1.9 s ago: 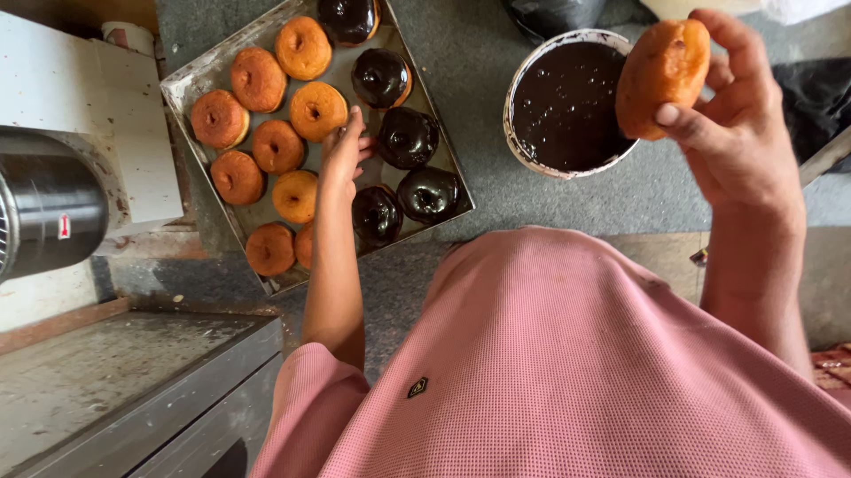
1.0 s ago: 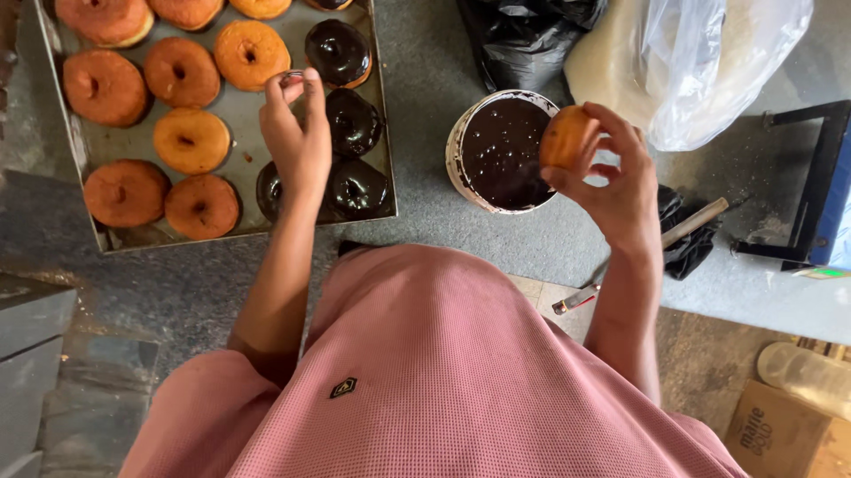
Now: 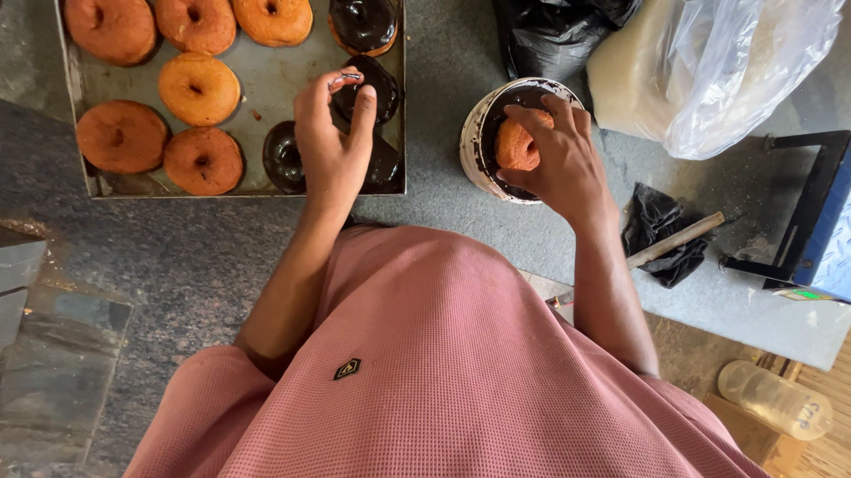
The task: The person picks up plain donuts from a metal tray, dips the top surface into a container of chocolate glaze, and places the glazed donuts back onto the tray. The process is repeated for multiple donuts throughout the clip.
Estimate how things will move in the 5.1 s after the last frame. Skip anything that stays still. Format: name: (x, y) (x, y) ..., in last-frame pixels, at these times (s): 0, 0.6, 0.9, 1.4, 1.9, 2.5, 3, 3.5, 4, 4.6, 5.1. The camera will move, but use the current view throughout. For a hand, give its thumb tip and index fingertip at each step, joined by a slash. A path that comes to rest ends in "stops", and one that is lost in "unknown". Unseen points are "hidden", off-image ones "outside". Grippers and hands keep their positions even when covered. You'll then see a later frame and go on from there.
ring donut: (524, 141) (526, 138) (527, 138) (600, 137) (577, 134) (639, 138) (656, 160) (580, 149) (584, 149) (630, 151) (612, 124)
left hand: (370, 90)/(354, 74) (387, 96)/(373, 77) (394, 99)/(380, 80) (397, 106)/(379, 84) (584, 203)/(570, 101) (534, 201)/(518, 123) (452, 221)/(470, 169) (564, 216)/(562, 140) (555, 200)/(557, 139) (444, 223)/(467, 167) (581, 186)/(563, 80)
right hand: (506, 182)/(512, 107) (506, 181)/(514, 108) (511, 177)/(516, 109) (613, 175)/(642, 99) (597, 150)/(614, 92) (696, 171)/(664, 119) (687, 208)/(707, 131) (600, 182)/(625, 112) (607, 182)/(628, 112) (686, 176)/(659, 120) (676, 137)/(602, 114)

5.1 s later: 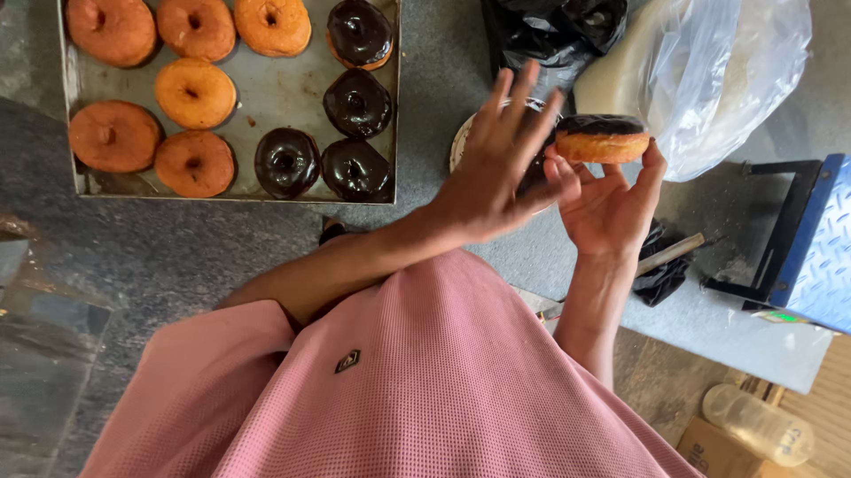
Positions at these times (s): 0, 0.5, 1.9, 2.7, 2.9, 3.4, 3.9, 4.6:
ring donut: (601, 138) (595, 143) (382, 143) (296, 81) (255, 54) (254, 72) stops
ring donut: (273, 21) (273, 21) (273, 21) (273, 21) (273, 21) (273, 21) (273, 21) outside
left hand: (568, 189)/(553, 92) (563, 208)/(550, 115) (311, 116)/(348, 120) (225, 56)/(259, 56) (205, 28)/(221, 34) (195, 15)/(204, 17) outside outside
right hand: (660, 150)/(591, 128) (650, 157)/(578, 134) (404, 104)/(356, 97) (409, 71)/(381, 66) (472, 76)/(450, 73) (567, 148)/(547, 145) (580, 164)/(562, 165) (603, 188)/(587, 186)

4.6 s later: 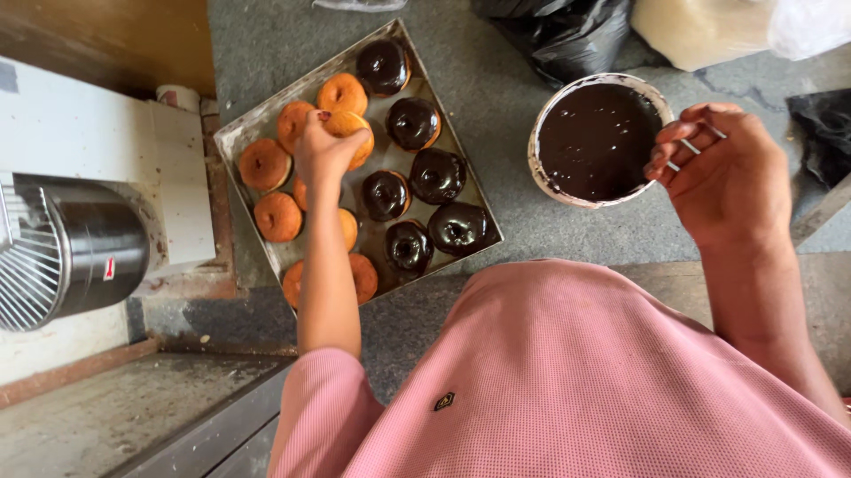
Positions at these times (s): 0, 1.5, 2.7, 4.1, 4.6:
ring donut: (348, 137) (567, 159) (547, 155) (558, 173) (539, 163)
left hand: (367, 134)/(328, 119) (481, 193)/(444, 146) (464, 182)/(434, 150) (524, 199)/(499, 157) (610, 203)/(549, 126)
right hand: (723, 116)/(699, 125) (582, 192)/(571, 110) (575, 188)/(544, 123) (608, 182)/(604, 100) (585, 169)/(584, 94)

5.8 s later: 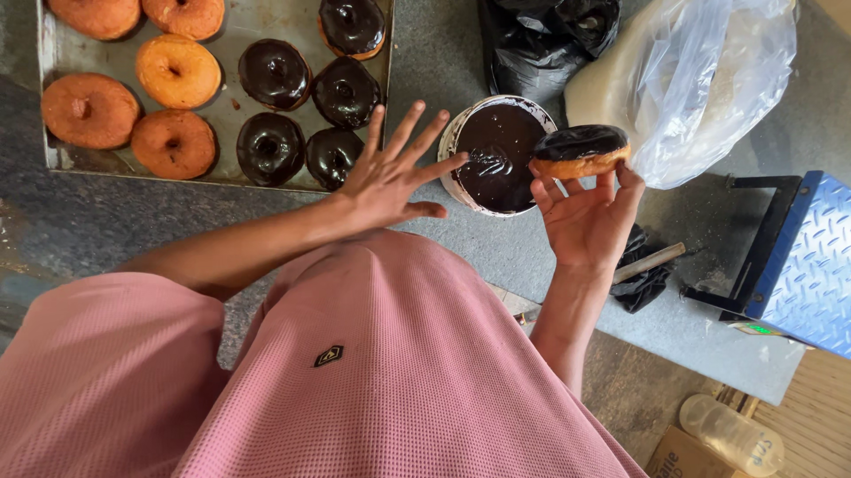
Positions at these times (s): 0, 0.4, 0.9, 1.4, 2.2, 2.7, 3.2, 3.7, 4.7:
ring donut: (580, 150) (572, 146) (601, 150) (599, 147) (604, 148) (604, 173) (587, 194) (586, 198) (619, 228)
left hand: (447, 221)/(468, 153) (485, 168)/(447, 106) (460, 163)/(431, 83) (426, 166)/(480, 123) (554, 241)/(564, 129) (490, 222)/(510, 144) (426, 222)/(457, 186) (524, 205)/(550, 135) (503, 221)/(497, 180)
right hand: (631, 165)/(594, 143) (628, 158)/(578, 133) (661, 175)/(597, 135) (658, 173)/(591, 128) (656, 186)/(581, 139) (662, 198)/(590, 159) (608, 238)/(628, 152) (582, 252)/(627, 182) (672, 300)/(673, 208)

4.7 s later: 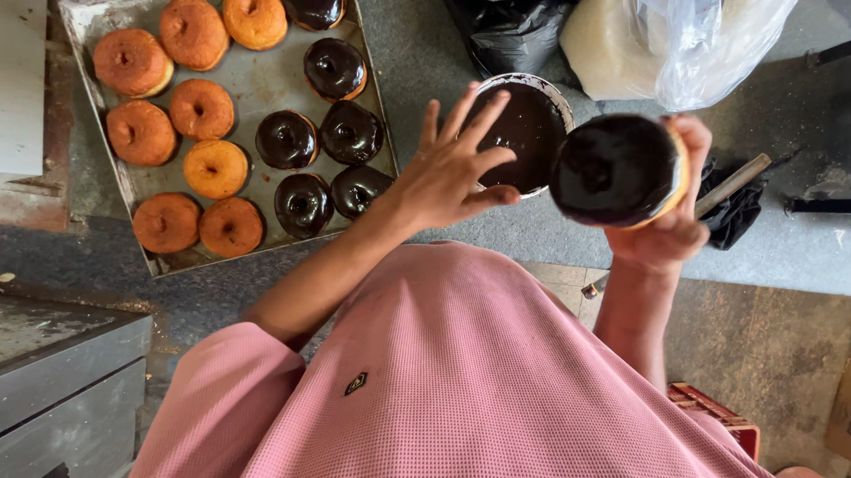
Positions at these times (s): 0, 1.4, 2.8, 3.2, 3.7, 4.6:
ring donut: (618, 171) (571, 133) (282, 123) (205, 91) (234, 66) (230, 54)
left hand: (514, 201)/(506, 160) (540, 209)/(514, 113) (298, 166)/(306, 108) (221, 121)/(224, 88) (238, 70)/(232, 45) (274, 39)/outside
right hand: (701, 229)/(677, 126) (651, 130)/(554, 103) (373, 164)/(376, 80) (344, 143)/(340, 94) (407, 112)/(403, 78) (456, 113)/(464, 79)

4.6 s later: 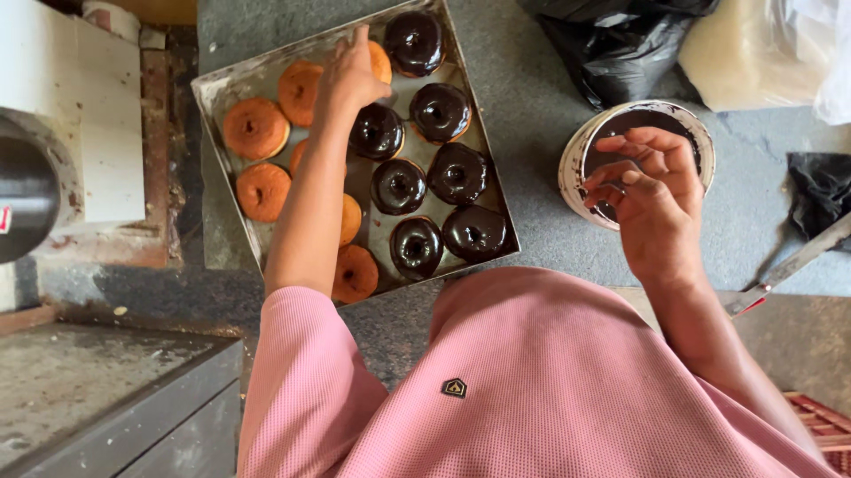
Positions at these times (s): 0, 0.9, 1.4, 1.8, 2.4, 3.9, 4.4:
ring donut: (372, 64) (547, 200) (558, 189) (569, 181) (645, 173) (619, 210) (626, 206)
left hand: (386, 93)/(361, 27) (553, 250)/(532, 139) (328, 141)/(302, 145) (323, 128)/(288, 134) (311, 137)/(281, 138) (622, 222)/(597, 146) (627, 238)/(592, 150)
right hand: (634, 175)/(638, 138) (581, 216)/(563, 150) (590, 205)/(574, 143) (596, 206)/(590, 133) (720, 192)/(654, 119) (654, 215)/(646, 154) (654, 209)/(655, 167)

